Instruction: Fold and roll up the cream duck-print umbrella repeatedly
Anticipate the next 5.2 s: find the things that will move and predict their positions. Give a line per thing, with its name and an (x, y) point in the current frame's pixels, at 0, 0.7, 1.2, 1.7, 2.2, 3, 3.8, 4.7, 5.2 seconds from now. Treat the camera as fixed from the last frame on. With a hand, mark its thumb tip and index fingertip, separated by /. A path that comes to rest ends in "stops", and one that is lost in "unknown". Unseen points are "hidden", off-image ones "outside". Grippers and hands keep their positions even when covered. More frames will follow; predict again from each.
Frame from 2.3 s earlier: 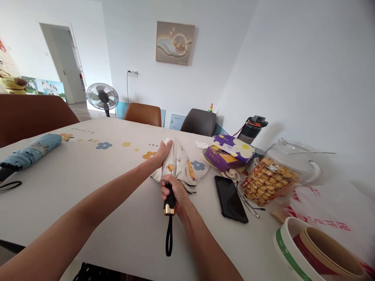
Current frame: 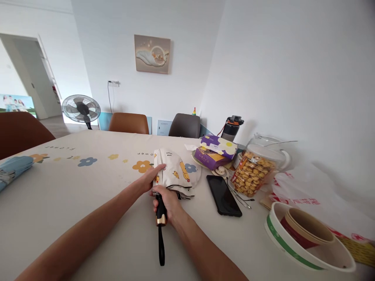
cream duck-print umbrella: (168, 178) (177, 179) (178, 179) (172, 176) (173, 174) (165, 176) (167, 172) (157, 175) (169, 175)
left hand: (166, 165)/(166, 171) (192, 193)/(195, 190) (172, 157)/(169, 157) (145, 167)/(145, 170) (139, 171)/(137, 166) (155, 153)/(155, 154) (167, 160)/(171, 166) (150, 146)/(154, 149) (171, 162)/(170, 166)

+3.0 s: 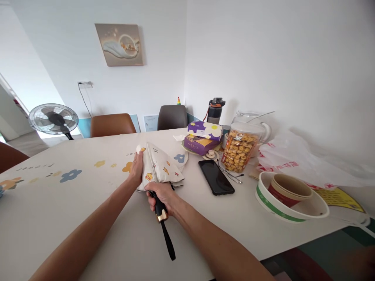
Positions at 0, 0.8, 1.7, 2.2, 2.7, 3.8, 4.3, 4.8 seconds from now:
cream duck-print umbrella: (155, 172) (156, 167) (147, 173) (159, 170) (157, 169) (157, 168) (157, 167) (160, 172)
left hand: (141, 151)/(143, 152) (154, 155)/(160, 161) (134, 145)/(139, 147) (158, 157)/(160, 161) (156, 158)/(154, 160) (157, 157)/(156, 158) (155, 156)/(153, 157) (159, 162)/(157, 168)
right hand: (145, 188)/(149, 190) (146, 184)/(148, 187) (140, 193)/(144, 197) (146, 187)/(149, 188) (145, 184)/(145, 186) (145, 184)/(146, 187) (144, 184)/(142, 181) (146, 181)/(148, 183)

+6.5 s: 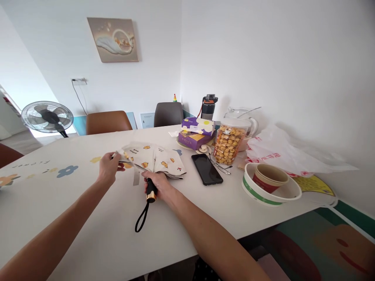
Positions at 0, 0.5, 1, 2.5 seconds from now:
cream duck-print umbrella: (154, 165) (152, 166) (152, 166) (144, 163)
left hand: (122, 157)/(121, 155) (122, 167)/(122, 163) (114, 171)/(116, 163) (134, 146)/(142, 148)
right hand: (142, 174)/(146, 176) (148, 166)/(149, 172) (146, 171)/(149, 173) (134, 182)/(136, 184)

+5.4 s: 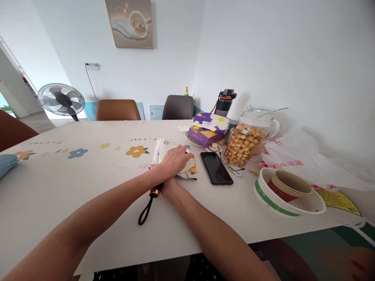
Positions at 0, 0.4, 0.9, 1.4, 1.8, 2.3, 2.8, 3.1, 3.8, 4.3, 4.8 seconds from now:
cream duck-print umbrella: (166, 162) (168, 163) (163, 159) (164, 157) (164, 155) (167, 153) (156, 156) (156, 153) (155, 152) (162, 155) (157, 155)
left hand: (184, 159)/(190, 158) (171, 150)/(174, 145) (130, 161)/(135, 156) (132, 162)/(135, 161) (131, 161)/(135, 157) (163, 143)/(159, 134) (154, 138)/(149, 134) (154, 138)/(160, 143) (152, 136)/(160, 142) (159, 143)/(160, 149) (156, 140)/(160, 146)

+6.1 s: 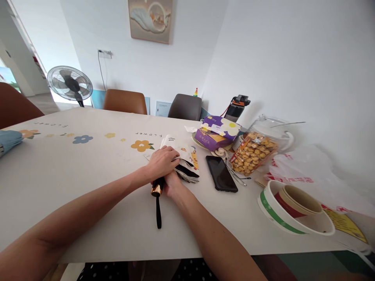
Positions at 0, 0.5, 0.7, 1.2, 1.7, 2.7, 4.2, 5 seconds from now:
cream duck-print umbrella: (171, 162) (173, 162) (172, 160) (168, 156) (168, 156) (171, 156) (158, 150) (167, 150)
left hand: (177, 158)/(180, 159) (171, 146)/(171, 151) (165, 142)/(163, 145) (146, 146)/(145, 146) (139, 151)/(136, 152) (171, 146)/(172, 139) (156, 128)/(161, 131) (167, 139)/(167, 144)
right hand: (159, 160)/(157, 162) (155, 167)/(157, 167) (154, 167)/(157, 168) (160, 156)/(161, 162) (161, 160)/(164, 163) (159, 161)/(160, 167) (145, 169)/(147, 173) (152, 170)/(153, 171)

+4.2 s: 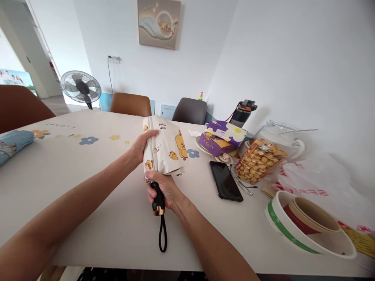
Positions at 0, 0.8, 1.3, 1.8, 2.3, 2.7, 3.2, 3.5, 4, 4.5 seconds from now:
cream duck-print umbrella: (161, 155) (169, 155) (166, 155) (171, 165) (172, 167) (172, 167) (173, 166) (171, 163) (172, 160) (173, 159)
left hand: (159, 132)/(164, 135) (170, 143)/(170, 148) (168, 143)/(168, 150) (179, 160)/(177, 148) (177, 169)/(181, 164) (178, 166)/(178, 165) (164, 153)/(173, 149) (159, 138)/(161, 132) (147, 130)/(147, 135) (141, 134)/(142, 128)
right hand: (146, 173)/(149, 177) (154, 174)/(154, 175) (152, 167)/(150, 168) (160, 167)/(161, 168) (159, 165)/(158, 167) (159, 168)/(159, 169) (156, 171)/(159, 171) (155, 171)/(158, 172) (168, 156)/(163, 167) (165, 164)/(168, 168)

